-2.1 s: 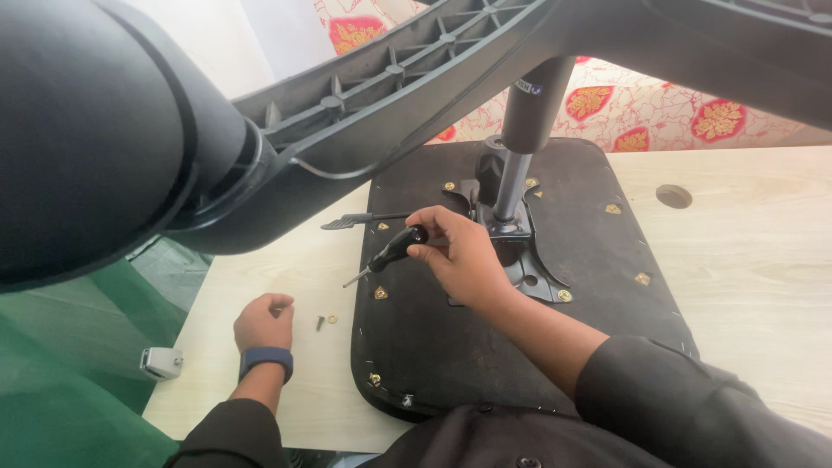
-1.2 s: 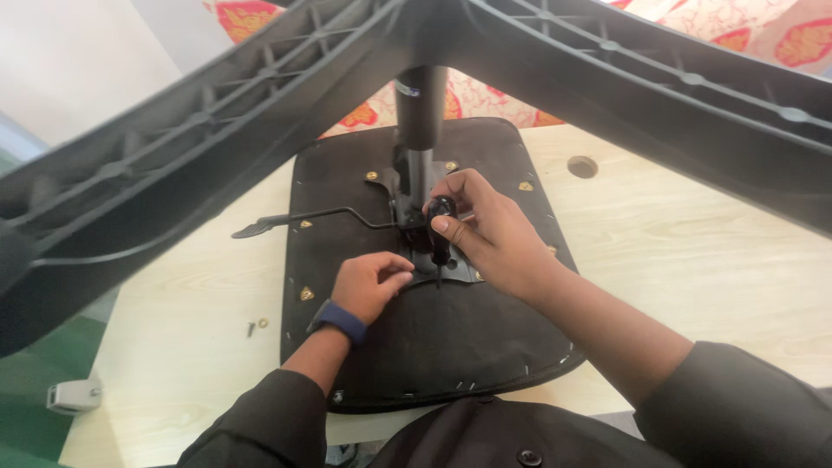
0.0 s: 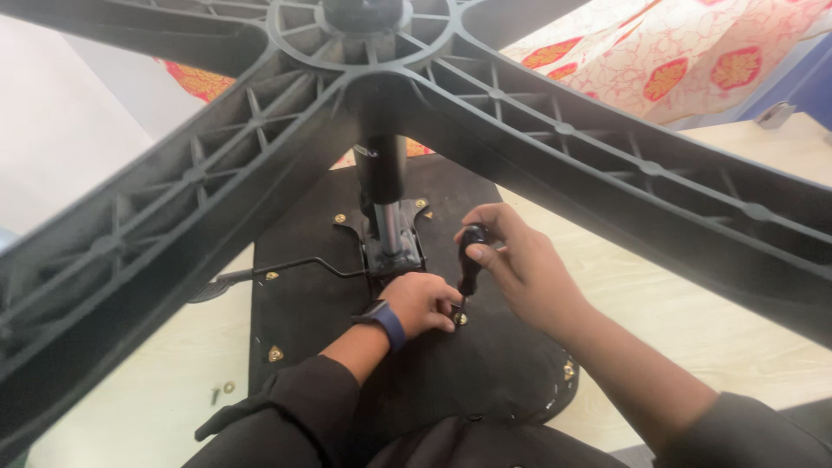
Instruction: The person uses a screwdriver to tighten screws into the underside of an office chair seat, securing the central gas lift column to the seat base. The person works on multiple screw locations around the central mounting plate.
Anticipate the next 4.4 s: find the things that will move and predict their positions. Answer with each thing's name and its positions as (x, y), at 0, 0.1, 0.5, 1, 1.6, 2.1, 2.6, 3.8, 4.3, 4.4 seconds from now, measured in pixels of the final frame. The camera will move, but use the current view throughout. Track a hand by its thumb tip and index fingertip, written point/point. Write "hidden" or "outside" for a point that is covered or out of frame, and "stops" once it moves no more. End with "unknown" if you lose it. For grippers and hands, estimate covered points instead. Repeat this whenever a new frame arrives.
black-handled screwdriver: (469, 266) (464, 266) (458, 254) (461, 253) (466, 261) (456, 251) (444, 251) (438, 245) (448, 248) (453, 249)
left hand: (451, 329)/(459, 305) (449, 331)/(458, 313) (453, 317)/(456, 309) (451, 307)/(457, 291) (440, 308)/(455, 287) (453, 274)/(466, 254) (452, 289)/(451, 270) (454, 284)/(444, 251) (444, 268)/(454, 246) (448, 277)/(451, 251)
right hand: (473, 247)/(472, 221) (471, 243)/(469, 220) (464, 237)/(464, 216) (464, 236)/(464, 214) (454, 236)/(463, 229) (440, 240)/(460, 215) (436, 260)/(416, 214) (432, 245)/(433, 199) (448, 244)/(451, 218) (435, 243)/(444, 223)

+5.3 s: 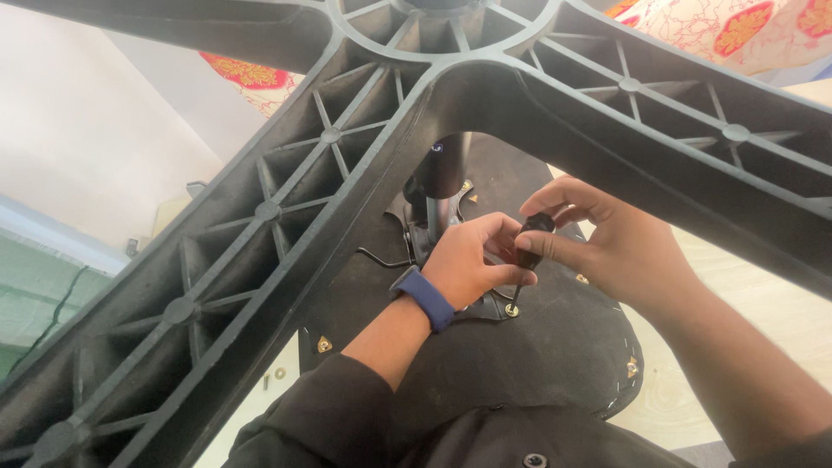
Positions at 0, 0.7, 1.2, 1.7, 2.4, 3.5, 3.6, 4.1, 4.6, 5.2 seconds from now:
left hand: (529, 280)/(523, 248) (535, 283)/(539, 250) (531, 282)/(536, 246) (535, 281)/(539, 244) (526, 286)/(530, 254) (531, 273)/(539, 249) (528, 274)/(529, 249) (518, 268)/(534, 239) (528, 275)/(532, 250) (532, 285)/(529, 254)
right hand: (538, 252)/(546, 228) (534, 250)/(525, 219) (537, 248)/(538, 222) (533, 252)/(536, 201) (535, 269)/(544, 223) (535, 240)/(527, 200) (524, 246)/(523, 199) (546, 234)/(529, 199) (536, 233)/(524, 195) (527, 271)/(530, 219)

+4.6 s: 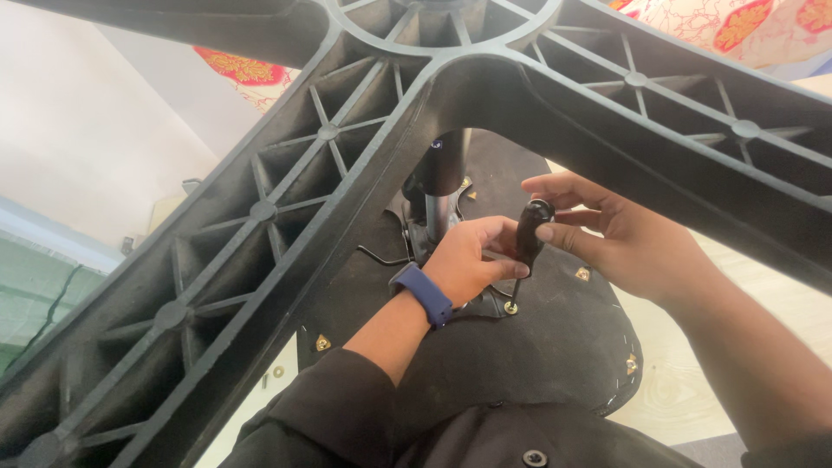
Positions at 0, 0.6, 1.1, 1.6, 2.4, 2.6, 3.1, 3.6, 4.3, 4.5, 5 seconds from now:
left hand: (528, 271)/(532, 245) (531, 281)/(528, 249) (532, 285)/(528, 255) (538, 281)/(536, 246) (537, 287)/(527, 243) (544, 284)/(535, 244) (546, 278)/(543, 246) (542, 269)/(546, 247) (545, 280)/(531, 245) stops
right hand: (536, 229)/(523, 190) (528, 267)/(530, 215) (527, 273)/(531, 215) (535, 257)/(541, 217) (536, 262)/(519, 218) (531, 242)/(520, 215) (542, 238)/(527, 199) (543, 238)/(532, 208) (531, 249)/(527, 198) (551, 229)/(529, 184) (551, 230)/(550, 164)

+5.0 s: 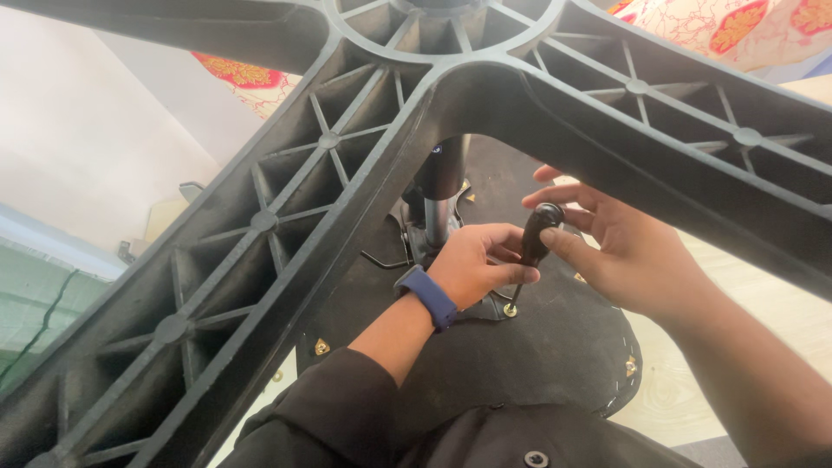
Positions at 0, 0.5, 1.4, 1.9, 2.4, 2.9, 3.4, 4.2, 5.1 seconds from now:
left hand: (541, 278)/(538, 251) (534, 278)/(540, 253) (530, 278)/(534, 253) (534, 285)/(531, 260) (527, 270)/(532, 246) (527, 275)/(528, 250) (540, 281)/(529, 256) (531, 283)/(534, 253) (527, 292)/(537, 270)
right hand: (541, 232)/(540, 167) (542, 228)/(544, 190) (548, 248)/(537, 210) (545, 251)/(538, 205) (541, 235)/(529, 199) (526, 251)/(530, 203) (524, 244)/(529, 215) (528, 242)/(542, 209) (531, 259)/(538, 196)

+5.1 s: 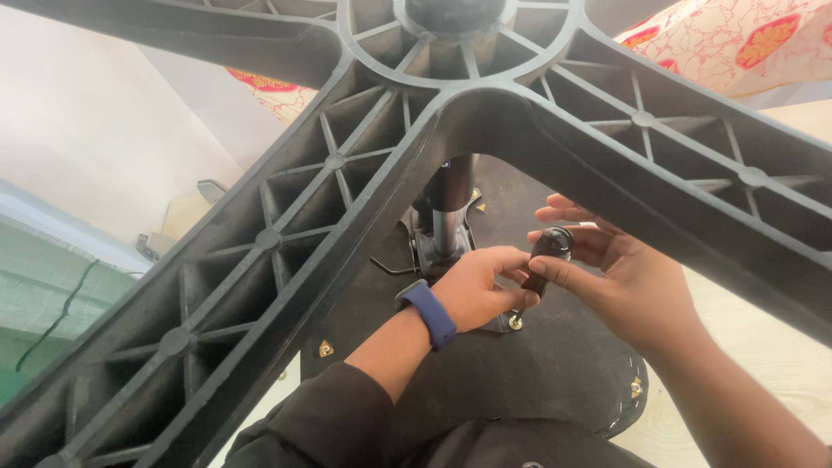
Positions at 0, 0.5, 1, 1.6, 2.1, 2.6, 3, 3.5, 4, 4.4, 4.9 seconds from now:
left hand: (536, 300)/(547, 278) (528, 298)/(534, 273) (520, 288)/(534, 268) (528, 295)/(539, 245) (525, 275)/(545, 230) (528, 284)/(541, 251) (529, 293)/(542, 259) (533, 299)/(528, 267) (535, 308)/(524, 276) (541, 294)/(528, 267) (538, 295)/(533, 264)
right hand: (542, 268)/(553, 205) (554, 263)/(556, 224) (555, 257)/(557, 202) (542, 253)/(538, 212) (535, 249)/(540, 214) (530, 255)/(539, 213) (536, 258)/(531, 219) (531, 271)/(525, 226) (534, 256)/(528, 220) (537, 257)/(540, 220) (537, 261)/(527, 217)

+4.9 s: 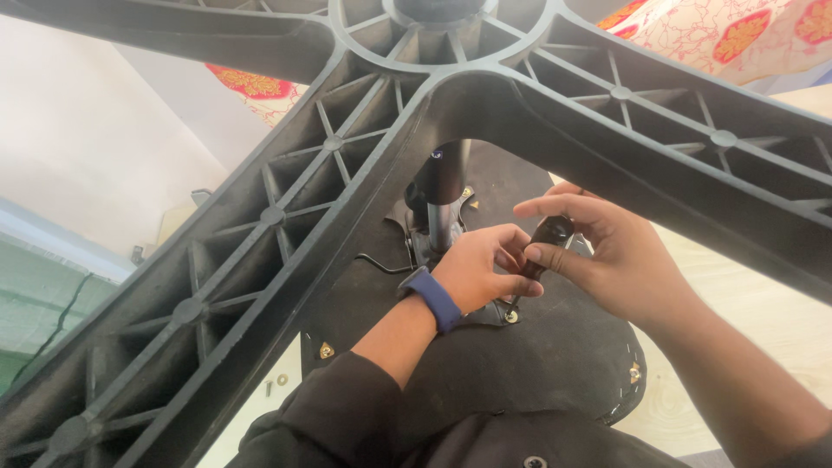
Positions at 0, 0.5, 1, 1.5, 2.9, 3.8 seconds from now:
black-handled screwdriver: (541, 254) (535, 256) (544, 256) (563, 251) (559, 257) (492, 266)
screw with brass washer: (511, 316) (510, 315) (501, 313) (505, 308) (481, 292) hidden
left hand: (535, 293)/(529, 263) (537, 300)/(533, 269) (492, 299)/(494, 269) (501, 322)/(514, 302) (491, 275)/(482, 292) (278, 303)/(267, 293)
right hand: (533, 259)/(522, 216) (539, 251)/(526, 216) (567, 229)/(569, 185) (587, 223)/(594, 180) (575, 236)/(582, 205) (502, 247)/(498, 217)

